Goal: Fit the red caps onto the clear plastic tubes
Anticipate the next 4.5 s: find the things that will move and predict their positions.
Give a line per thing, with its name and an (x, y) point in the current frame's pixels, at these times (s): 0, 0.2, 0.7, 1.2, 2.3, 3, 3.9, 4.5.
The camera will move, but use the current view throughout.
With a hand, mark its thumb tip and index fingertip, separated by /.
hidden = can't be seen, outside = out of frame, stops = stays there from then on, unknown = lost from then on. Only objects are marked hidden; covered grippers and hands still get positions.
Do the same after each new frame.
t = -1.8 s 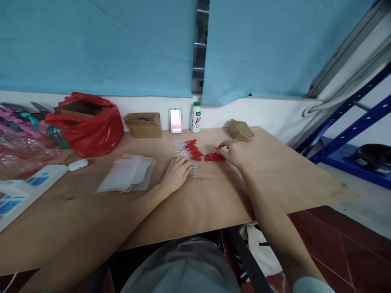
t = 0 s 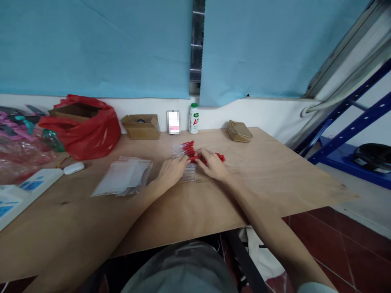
left hand: (189, 161)/(187, 163) (188, 164)/(186, 165) (190, 160)/(191, 164) (190, 159)/(190, 167) (191, 163)/(188, 171) (189, 164)/(190, 167) stops
right hand: (197, 159)/(194, 157) (194, 162)/(192, 161) (194, 154)/(196, 157) (195, 153)/(195, 155) (194, 165)/(192, 167) stops

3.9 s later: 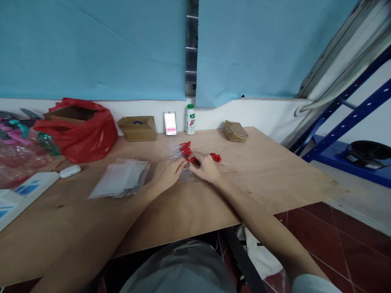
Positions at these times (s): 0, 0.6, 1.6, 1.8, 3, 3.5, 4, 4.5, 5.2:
red cap: (192, 160) (192, 162) (191, 160) (193, 161) (192, 160) (194, 156) (222, 149) (221, 154) hidden
right hand: (190, 164)/(189, 163) (191, 165)/(189, 165) (192, 164)/(189, 160) (191, 165)/(189, 164) (194, 162)/(188, 161) (200, 149)/(201, 152) (224, 149)/(221, 148) (222, 153)/(220, 154) (201, 155)/(199, 154)

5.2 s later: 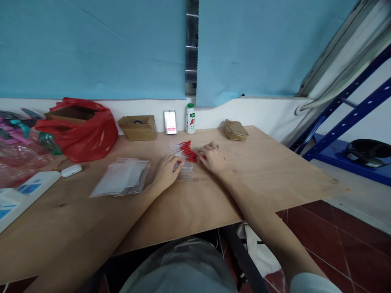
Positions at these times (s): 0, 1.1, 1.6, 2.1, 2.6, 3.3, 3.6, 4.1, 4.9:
left hand: (182, 163)/(182, 165) (184, 164)/(183, 165) (186, 166)/(185, 167) (186, 165)/(186, 167) (185, 164)/(186, 170) (186, 165)/(187, 172) (187, 165)/(185, 173) (185, 162)/(184, 171) (186, 167)/(185, 168)
right hand: (201, 154)/(199, 153) (189, 163)/(188, 161) (192, 166)/(191, 168) (193, 166)/(191, 168) (190, 164)/(188, 162) (191, 168)/(188, 167) (193, 167)/(188, 166) (192, 166)/(186, 164) (193, 168)/(191, 169)

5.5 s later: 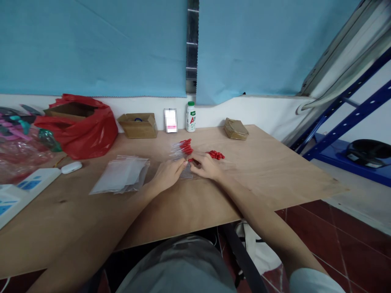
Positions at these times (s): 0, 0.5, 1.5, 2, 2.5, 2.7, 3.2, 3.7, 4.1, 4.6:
red cap: (191, 160) (191, 160) (193, 161) (192, 160) (191, 153) (238, 130) (212, 144) (212, 151) (210, 153) hidden
clear plastic tube: (185, 162) (185, 161) (186, 163) (185, 162) (183, 157) (166, 152) (186, 163) (186, 164) hidden hidden
left hand: (186, 163)/(185, 166) (184, 162)/(184, 167) (188, 165)/(188, 167) (187, 163)/(186, 165) (181, 158)/(182, 164) (167, 155)/(170, 160) (187, 165)/(189, 164) (187, 165)/(189, 164) (183, 160)/(185, 160) (178, 158)/(181, 158)
right hand: (192, 165)/(189, 163) (191, 165)/(188, 163) (195, 164)/(191, 167) (191, 161)/(189, 164) (204, 144)/(203, 150) (236, 129)/(232, 132) (214, 146)/(211, 144) (210, 153)/(210, 152) (207, 154)/(206, 151) (197, 155)/(196, 153)

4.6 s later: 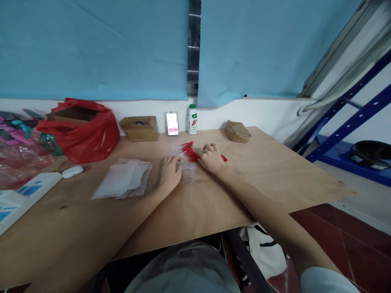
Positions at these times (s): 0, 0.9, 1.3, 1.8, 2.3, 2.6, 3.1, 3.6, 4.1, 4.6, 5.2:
left hand: (181, 162)/(183, 162) (186, 165)/(186, 164) (185, 166)/(183, 168) (187, 162)/(187, 166) (187, 159)/(188, 164) (185, 164)/(184, 164) (185, 166)/(186, 167) stops
right hand: (200, 158)/(199, 156) (193, 162)/(189, 161) (193, 162)/(192, 163) (193, 155)/(194, 159) (192, 153)/(191, 155) (191, 162)/(188, 159) (192, 165)/(189, 164) (193, 166)/(188, 164) (195, 164)/(188, 164) (191, 167)/(189, 168) (194, 168)/(191, 170)

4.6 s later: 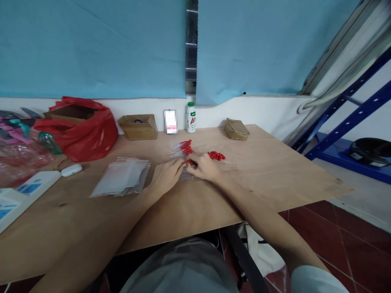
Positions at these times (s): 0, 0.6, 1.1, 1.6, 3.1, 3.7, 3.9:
clear plastic tube with red cap: (187, 161) (187, 163) (183, 155) (179, 157) (185, 165) stops
left hand: (184, 165)/(184, 166) (183, 166)/(184, 166) (181, 159)/(184, 163) (180, 157)/(179, 146) (185, 168)/(189, 173) (184, 167)/(186, 174) (184, 165)/(185, 171)
right hand: (189, 165)/(187, 166) (191, 166)/(188, 168) (186, 161)/(186, 154) (184, 160)/(190, 168) (184, 160)/(187, 173) (187, 161)/(193, 169) (186, 159)/(194, 168)

